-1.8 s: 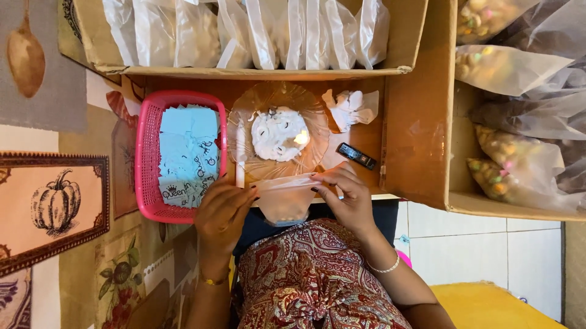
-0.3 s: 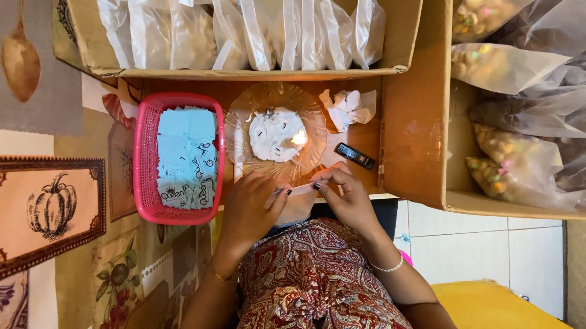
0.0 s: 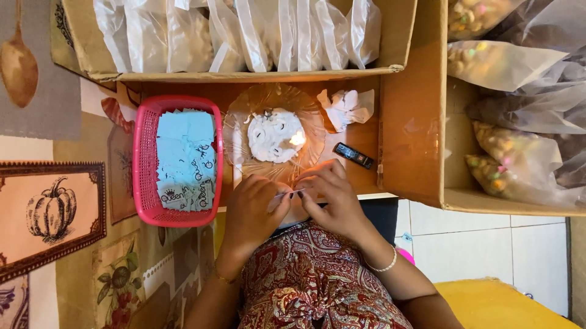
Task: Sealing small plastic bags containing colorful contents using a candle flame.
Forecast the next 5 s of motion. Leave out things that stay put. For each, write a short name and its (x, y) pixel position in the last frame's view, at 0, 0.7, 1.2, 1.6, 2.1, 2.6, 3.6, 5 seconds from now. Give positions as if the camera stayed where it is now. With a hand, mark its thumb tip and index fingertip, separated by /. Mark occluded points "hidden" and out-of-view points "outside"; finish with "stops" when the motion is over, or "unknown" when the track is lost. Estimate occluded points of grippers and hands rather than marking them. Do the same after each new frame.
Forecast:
left hand: (287, 193)/(285, 193) (288, 197)/(288, 196) (286, 198)/(282, 198) (280, 197)/(277, 198) (285, 200)/(282, 200) (283, 198)/(280, 197) (284, 200)/(285, 197) (279, 205)/(279, 203)
right hand: (299, 192)/(295, 187) (306, 191)/(308, 193) (317, 186)/(318, 191) (314, 190)/(311, 186) (309, 190)/(307, 193) (328, 181)/(323, 184) (297, 197)/(294, 198) (300, 198)/(296, 198)

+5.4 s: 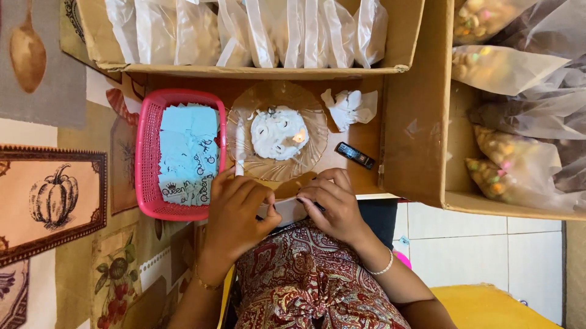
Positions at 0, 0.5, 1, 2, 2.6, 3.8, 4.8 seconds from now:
left hand: (269, 205)/(269, 203) (221, 206)/(222, 202) (284, 205)/(283, 200) (274, 205)/(272, 201) (262, 212)/(261, 197) (283, 217)/(277, 200) (281, 208)/(285, 198)
right hand: (302, 195)/(298, 196) (309, 191)/(307, 192) (306, 193)/(304, 195) (297, 198)/(295, 199) (299, 197)/(297, 198) (306, 187)/(299, 181) (296, 203)/(294, 197)

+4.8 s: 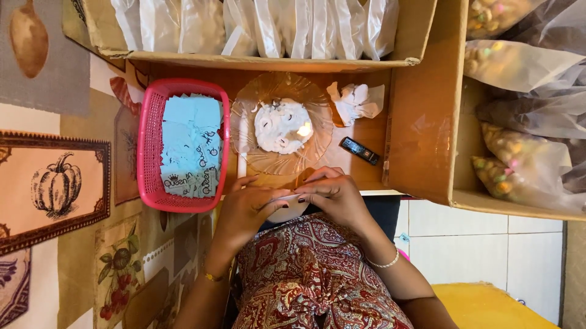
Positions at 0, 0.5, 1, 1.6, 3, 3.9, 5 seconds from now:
right hand: (300, 197)/(297, 190) (300, 193)/(303, 182) (298, 190)/(295, 188) (304, 189)/(302, 190) (315, 186)/(314, 189) (294, 196)/(294, 196) (293, 199)/(294, 199)

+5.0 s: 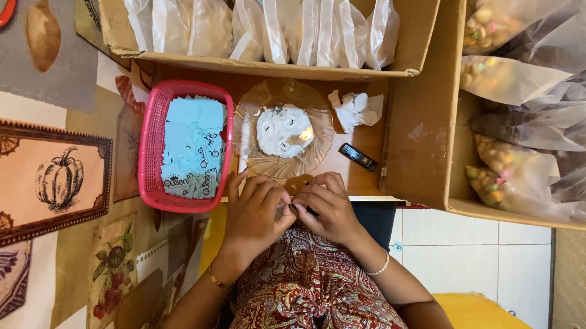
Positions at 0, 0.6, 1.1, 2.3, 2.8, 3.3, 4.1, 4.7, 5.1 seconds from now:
small plastic snack bag with blue label: (291, 212) (289, 212) (285, 212) (299, 209) (302, 208) (311, 205) (346, 206) (342, 200) (329, 188)
left hand: (283, 205)/(283, 203) (273, 205)/(274, 203) (263, 208)/(263, 206) (301, 195)/(299, 193) (307, 191)/(306, 190) (309, 190)/(307, 190) (337, 187)/(339, 185) (324, 186)/(327, 187) (297, 184)/(299, 182)
right hand: (294, 201)/(296, 202) (297, 202)/(298, 201) (300, 202)/(301, 203) (310, 190)/(308, 185) (313, 186)/(312, 184) (340, 178)/(338, 178) (352, 189)/(355, 187) stops

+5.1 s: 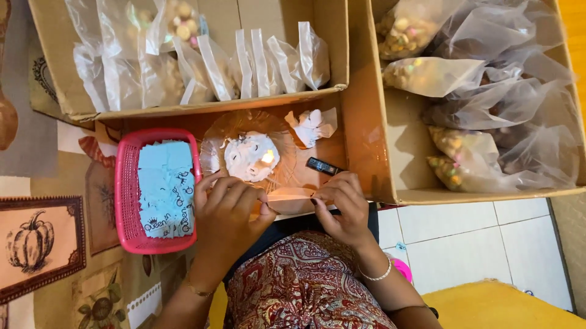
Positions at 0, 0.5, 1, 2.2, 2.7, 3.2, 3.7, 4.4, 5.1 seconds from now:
small plastic snack bag with blue label: (290, 201) (290, 202) (296, 202) (286, 189) (284, 192) (282, 194) (280, 194) (280, 196) (285, 190)
left hand: (261, 202)/(260, 200) (267, 207)/(270, 191) (280, 197)/(282, 194) (265, 175)/(269, 180) (258, 176)/(264, 180) (256, 182)/(262, 181) (253, 187)/(259, 184) (253, 187)/(259, 188) (259, 174)/(266, 179)
right hand: (315, 195)/(313, 198) (319, 194)/(316, 198) (316, 186)/(311, 189) (289, 155)/(286, 161) (287, 159)/(282, 162) (280, 160)/(276, 162) (275, 162)/(275, 165) (278, 164)/(278, 166) (288, 157)/(284, 159)

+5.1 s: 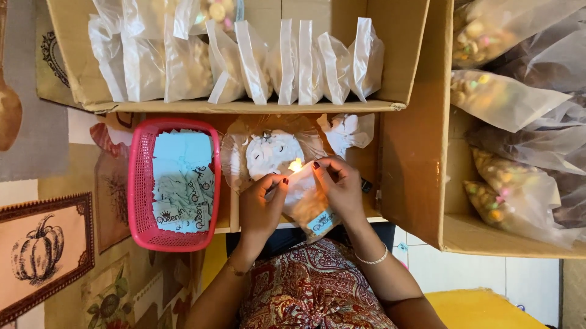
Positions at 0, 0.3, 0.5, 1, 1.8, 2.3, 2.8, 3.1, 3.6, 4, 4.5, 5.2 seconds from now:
small plastic snack bag with blue label: (309, 202) (311, 199) (312, 198) (306, 202) (311, 199) (308, 200) (303, 205) (301, 207) (303, 209) (316, 221) (326, 221) (327, 225)
left hand: (283, 182)/(289, 187) (289, 178)/(293, 182) (288, 178)/(291, 182) (279, 186)/(284, 189) (286, 178)/(289, 182) (283, 181)/(288, 182) (273, 189)/(281, 188) (271, 195)/(278, 192) (277, 199)/(281, 203) (294, 211)/(299, 210) (305, 219)/(310, 215) (308, 219)/(312, 216)
right hand: (315, 166)/(312, 168) (321, 162)/(317, 164) (319, 162)/(316, 163) (311, 169)/(307, 166) (318, 164)/(315, 163) (315, 165)/(311, 162) (305, 170)/(303, 169) (302, 170)/(300, 173) (313, 174)/(307, 175) (330, 191)/(324, 190) (341, 201)/(356, 163) (337, 197)/(333, 200)

